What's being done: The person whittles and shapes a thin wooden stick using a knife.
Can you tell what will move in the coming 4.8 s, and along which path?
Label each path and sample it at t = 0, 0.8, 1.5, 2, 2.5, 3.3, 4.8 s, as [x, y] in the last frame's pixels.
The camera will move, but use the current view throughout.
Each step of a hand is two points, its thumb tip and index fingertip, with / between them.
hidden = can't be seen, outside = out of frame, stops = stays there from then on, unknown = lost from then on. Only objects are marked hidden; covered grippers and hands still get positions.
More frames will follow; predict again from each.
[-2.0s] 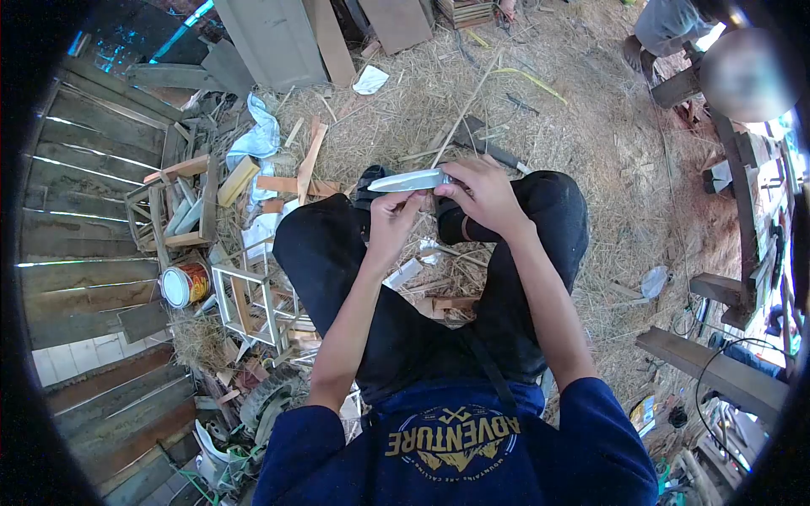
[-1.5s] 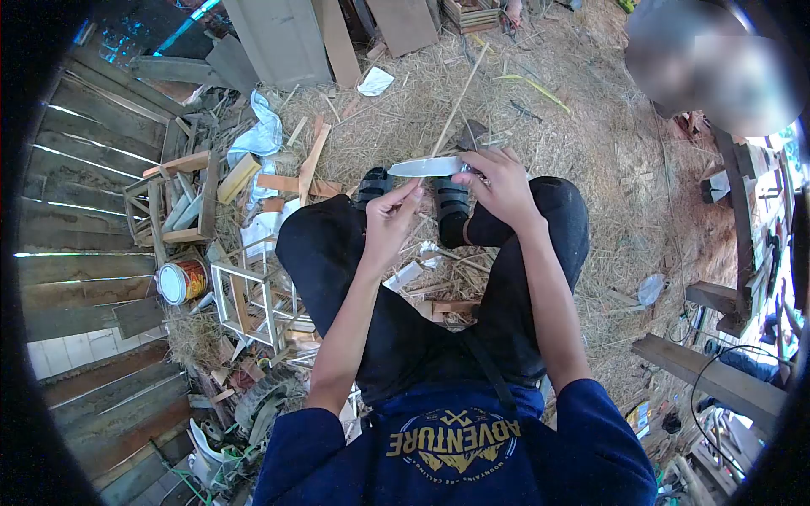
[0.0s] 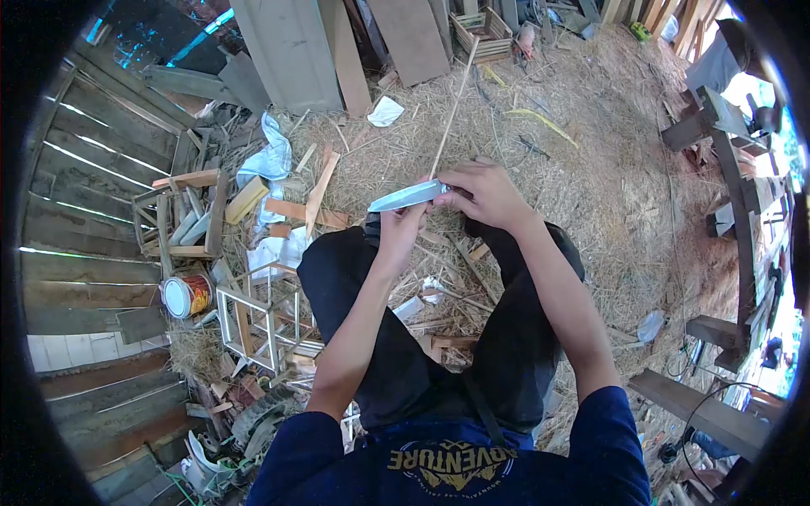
knife with steel blade and dark handle: [420, 194] [416, 208] [349, 285] [265, 426] [248, 463] outside [276, 486]
thin wooden stick: [449, 124] [402, 139] [323, 214] [224, 369] [198, 422] [211, 498] [231, 477]
left hand: [426, 195]/[428, 176] [414, 207]/[419, 202] [356, 297]/[360, 285] [280, 425]/[283, 411] [260, 467]/[263, 457] outside [282, 499]/[282, 494]
right hand: [440, 200]/[441, 182] [439, 213]/[442, 201] [370, 290]/[362, 263] [285, 432]/[275, 412] [262, 474]/[254, 450] outside [287, 492]/[269, 473]

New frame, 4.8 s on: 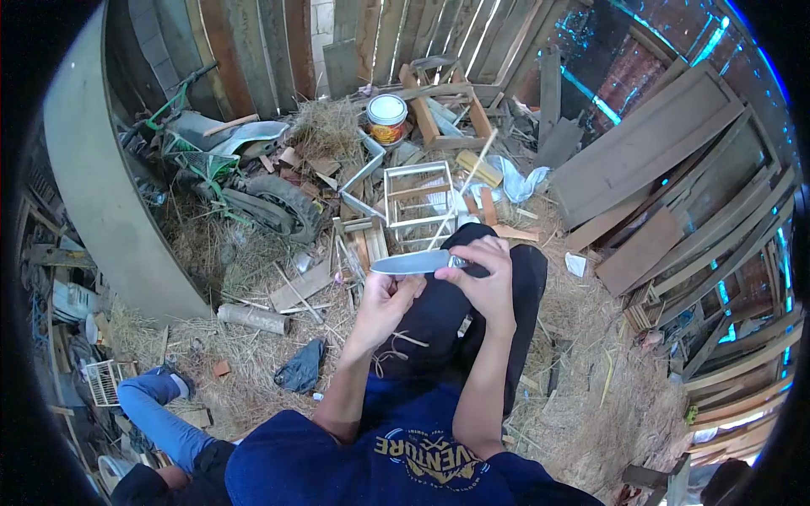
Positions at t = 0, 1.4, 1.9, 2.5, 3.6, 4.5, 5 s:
knife with steel blade and dark handle: [428, 262] [506, 234] [474, 240] [504, 246] [483, 233] [463, 249] [481, 253]
thin wooden stick: [452, 210] [509, 181] [517, 203] [507, 215] [450, 176] [509, 219] [513, 220]
left hand: [421, 272]/[424, 271] [458, 230]/[466, 229] [469, 244]/[479, 249] [467, 248]/[475, 250] [431, 218]/[437, 207] [467, 254]/[476, 239] [467, 254]/[478, 236]
right hand: [435, 278]/[453, 255] [505, 253]/[527, 245] [482, 257]/[501, 246] [502, 261]/[524, 254] [485, 251]/[504, 242] [466, 266]/[486, 252] [481, 270]/[502, 255]

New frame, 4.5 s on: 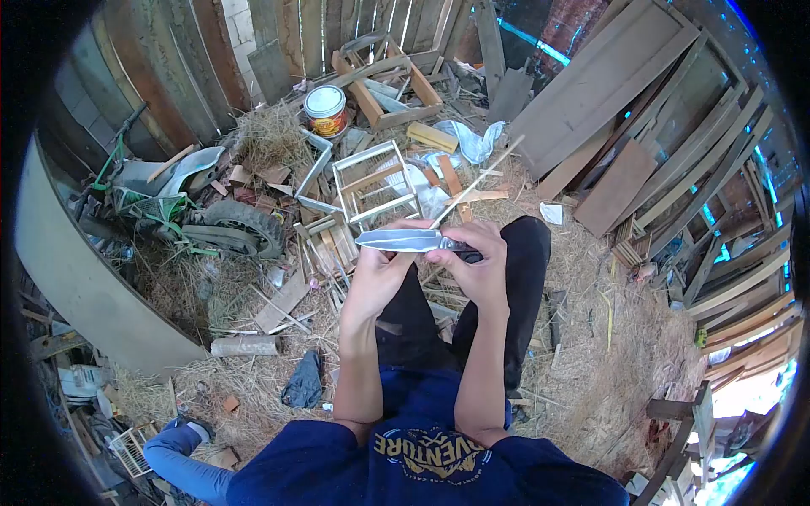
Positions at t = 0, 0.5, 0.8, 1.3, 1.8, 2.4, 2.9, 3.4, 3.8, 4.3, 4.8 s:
knife with steel blade and dark handle: [416, 240] [438, 239] [442, 236] [503, 202] [427, 225] [419, 236] [422, 249] [461, 237] [517, 211] [417, 237] [416, 241]
thin wooden stick: [461, 196] [465, 197] [464, 197] [449, 175] [455, 176] [456, 184] [469, 196] [464, 200] [425, 182] [441, 185] [452, 202]
left hand: [422, 245]/[429, 226] [421, 246]/[430, 224] [424, 243]/[431, 226] [416, 227]/[422, 214] [423, 229]/[432, 211] [426, 233]/[437, 216] [419, 251]/[433, 229] [417, 246]/[433, 239] [386, 237]/[397, 222] [412, 232]/[418, 216] [421, 247]/[427, 236]
right hand: [424, 259]/[443, 237] [442, 259]/[462, 236] [451, 250]/[473, 235] [506, 226]/[510, 218] [439, 247]/[444, 234] [431, 257]/[442, 234] [429, 271]/[450, 245] [464, 251]/[485, 236] [519, 230]/[530, 225] [427, 256]/[443, 237] [422, 263]/[436, 240]

